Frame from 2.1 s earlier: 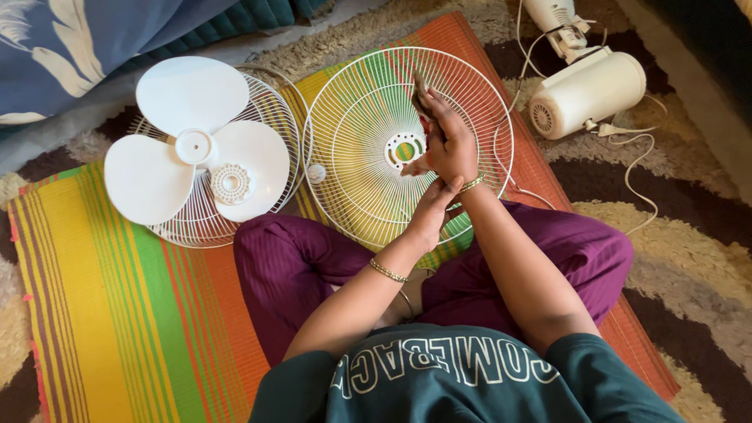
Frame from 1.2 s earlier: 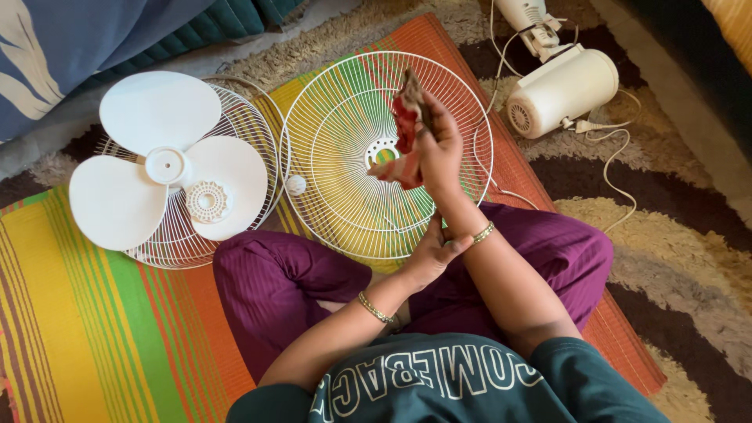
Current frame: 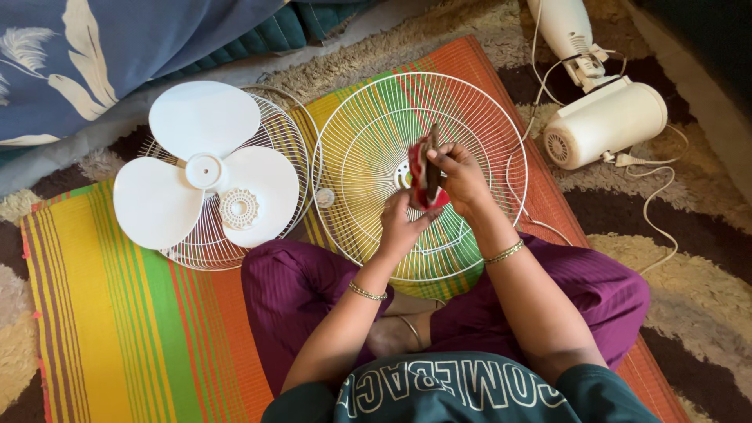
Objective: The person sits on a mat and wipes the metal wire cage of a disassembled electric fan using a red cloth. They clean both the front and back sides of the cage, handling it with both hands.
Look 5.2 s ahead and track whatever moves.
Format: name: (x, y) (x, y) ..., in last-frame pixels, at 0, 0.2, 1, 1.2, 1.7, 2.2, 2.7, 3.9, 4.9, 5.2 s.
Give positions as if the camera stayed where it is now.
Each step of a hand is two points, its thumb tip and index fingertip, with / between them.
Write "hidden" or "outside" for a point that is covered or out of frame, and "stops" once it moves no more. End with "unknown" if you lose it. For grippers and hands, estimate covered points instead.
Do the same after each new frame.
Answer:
red patterned cloth: (425, 174) (422, 177) (413, 160) (410, 187) (399, 183) (401, 185) (395, 189) (406, 173) (409, 181) (460, 153)
left hand: (440, 209)/(423, 193) (411, 195)/(414, 199) (379, 179)/(377, 171) (384, 183)/(404, 181) (391, 186)/(389, 180) (394, 187)/(390, 174) (386, 184)/(374, 169) (411, 193)/(380, 158) (413, 187)/(383, 166) (431, 206)/(396, 167)
right hand: (434, 150)/(440, 154) (447, 139)/(441, 145) (428, 173)/(422, 157) (423, 175)/(414, 163) (417, 168)/(421, 160) (409, 215)/(404, 167) (408, 199)/(403, 187) (421, 191)/(418, 177) (412, 182)/(411, 172) (466, 152)/(470, 137)

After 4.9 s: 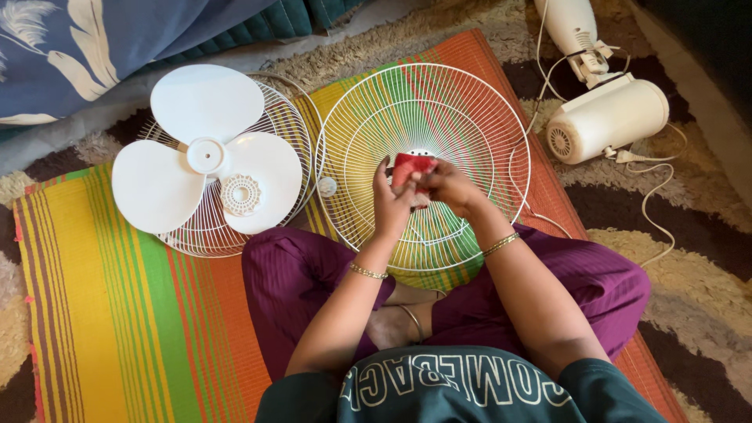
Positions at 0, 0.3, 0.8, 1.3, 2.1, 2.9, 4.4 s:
red patterned cloth: (412, 173) (463, 145) (460, 154) (429, 167) (426, 163) (433, 192) (585, 164)
white wire fan cage with open hub: (423, 167) (423, 167) (420, 163) (424, 162) (420, 160) (420, 163) (446, 147)
left hand: (418, 179)/(387, 157) (433, 199)/(398, 159) (439, 191)/(400, 149) (436, 197)/(401, 151) (440, 193)/(399, 148) (424, 200)/(392, 160) (302, 171)/(326, 164)
right hand: (417, 174)/(414, 164) (470, 145)/(474, 130) (466, 164)/(478, 150) (439, 169)/(447, 154) (430, 169)/(427, 144) (439, 198)/(434, 179) (582, 155)/(596, 150)

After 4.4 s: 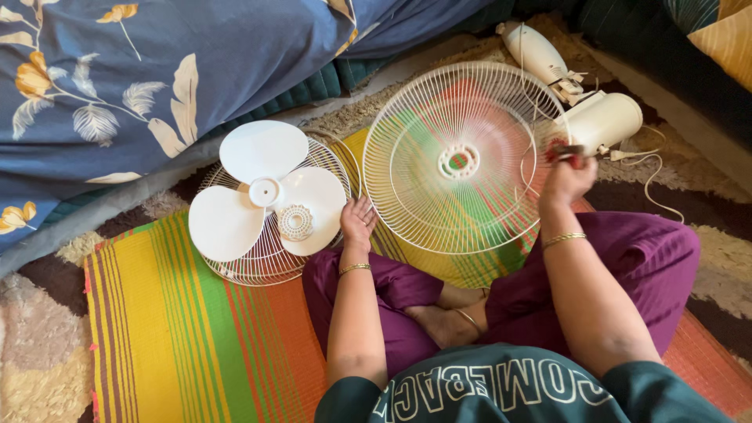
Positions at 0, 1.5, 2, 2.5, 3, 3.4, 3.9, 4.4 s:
red patterned cloth: (565, 154) (560, 129) (558, 131) (549, 138) (562, 133) (550, 143) (536, 143) (486, 151)
white wire fan cage with open hub: (463, 159) (467, 203) (468, 204) (466, 208) (467, 190) (464, 197) (456, 199) (456, 199)
left hand: (349, 200)/(365, 196) (359, 181)/(375, 179) (363, 184)/(370, 187) (367, 201)/(371, 204) (396, 187)/(377, 190) (411, 192)/(379, 183) (392, 190)/(374, 183) (373, 207)/(362, 190)
right hand: (562, 148)/(570, 143) (553, 133)/(547, 138) (550, 134)/(547, 136) (540, 151)/(543, 135) (549, 147)/(561, 132) (536, 152)/(547, 138) (527, 159)/(538, 142) (480, 170)/(499, 145)

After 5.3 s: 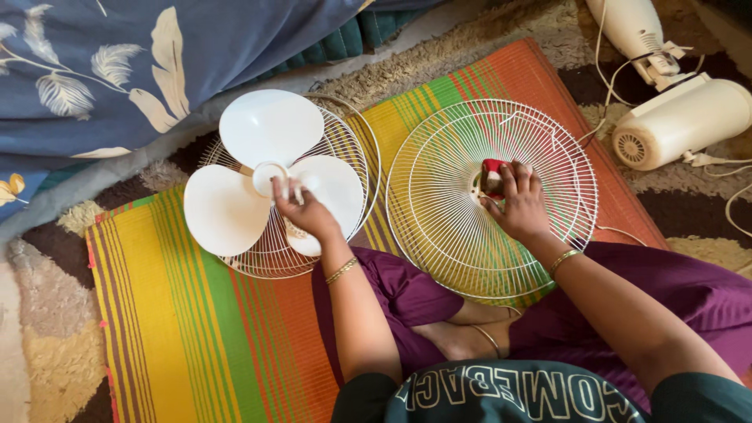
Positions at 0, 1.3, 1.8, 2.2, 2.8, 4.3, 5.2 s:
red patterned cloth: (493, 175) (464, 154) (424, 113) (415, 110) (448, 129) (595, 130) (584, 175)
white wire fan cage with open hub: (491, 196) (494, 188) (496, 188) (493, 185) (492, 179) (479, 176) (474, 189)
small white fan knob: (294, 188) (309, 180) stops
left hand: (306, 189)/(276, 178) (467, 186)/(445, 164) (468, 189)/(448, 163) (465, 190)/(447, 163) (461, 180)/(445, 160) (509, 215)/(497, 186) (472, 210)/(461, 185)
right hand: (483, 202)/(506, 164) (465, 169)/(469, 142) (424, 121)/(430, 101) (414, 120)/(422, 104) (455, 142)/(454, 121) (581, 133)/(593, 133) (570, 181)/(572, 184)

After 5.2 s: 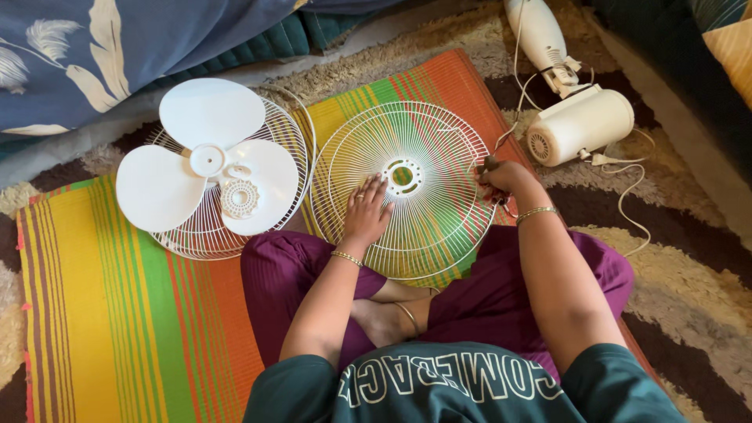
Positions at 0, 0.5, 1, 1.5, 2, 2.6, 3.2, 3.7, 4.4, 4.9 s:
red patterned cloth: (491, 174) (450, 145) (463, 134) (425, 155) (468, 132) (470, 132) (470, 130) (465, 131) (435, 143) (471, 128)
left hand: (391, 202)/(384, 179) (426, 165)/(406, 142) (422, 168)/(402, 146) (409, 172)/(401, 143) (404, 168)/(381, 141) (405, 165)/(382, 140) (405, 166)/(396, 159) (403, 166)/(399, 159) (402, 169)/(398, 160) (416, 164)/(400, 159)
right hand: (479, 179)/(482, 183) (445, 157)/(457, 145) (461, 143)/(465, 134) (431, 162)/(435, 150) (465, 144)/(477, 130) (465, 141)/(477, 131) (464, 139)/(477, 130) (461, 143)/(471, 131) (427, 151)/(427, 140) (453, 139)/(459, 123)

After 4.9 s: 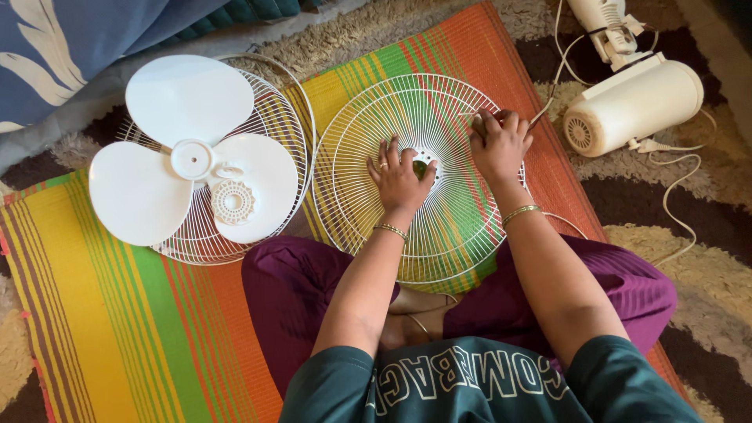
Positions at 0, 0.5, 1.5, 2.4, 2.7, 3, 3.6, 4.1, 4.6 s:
red patterned cloth: (496, 119) (494, 119) (441, 143) (510, 120) (515, 126) (515, 123) (507, 136) (514, 123) (431, 175)
white wire fan cage with open hub: (419, 176) (418, 176) (418, 177) (419, 178) (415, 181) (415, 182) (418, 183) (421, 153) (415, 148)
left hand: (431, 164)/(412, 157) (428, 161)/(410, 156) (423, 170)/(420, 159) (422, 165)/(413, 150) (430, 178)/(420, 158) (431, 198)/(417, 170) (438, 226)/(422, 194) (432, 197)/(426, 164) (397, 180)/(391, 162)
right hand: (474, 132)/(482, 113) (472, 123)/(481, 111) (431, 154)/(430, 138) (505, 123)/(513, 110) (507, 132)/(520, 119) (511, 118)/(513, 113) (494, 125)/(499, 133) (500, 127)/(512, 121) (426, 190)/(423, 178)

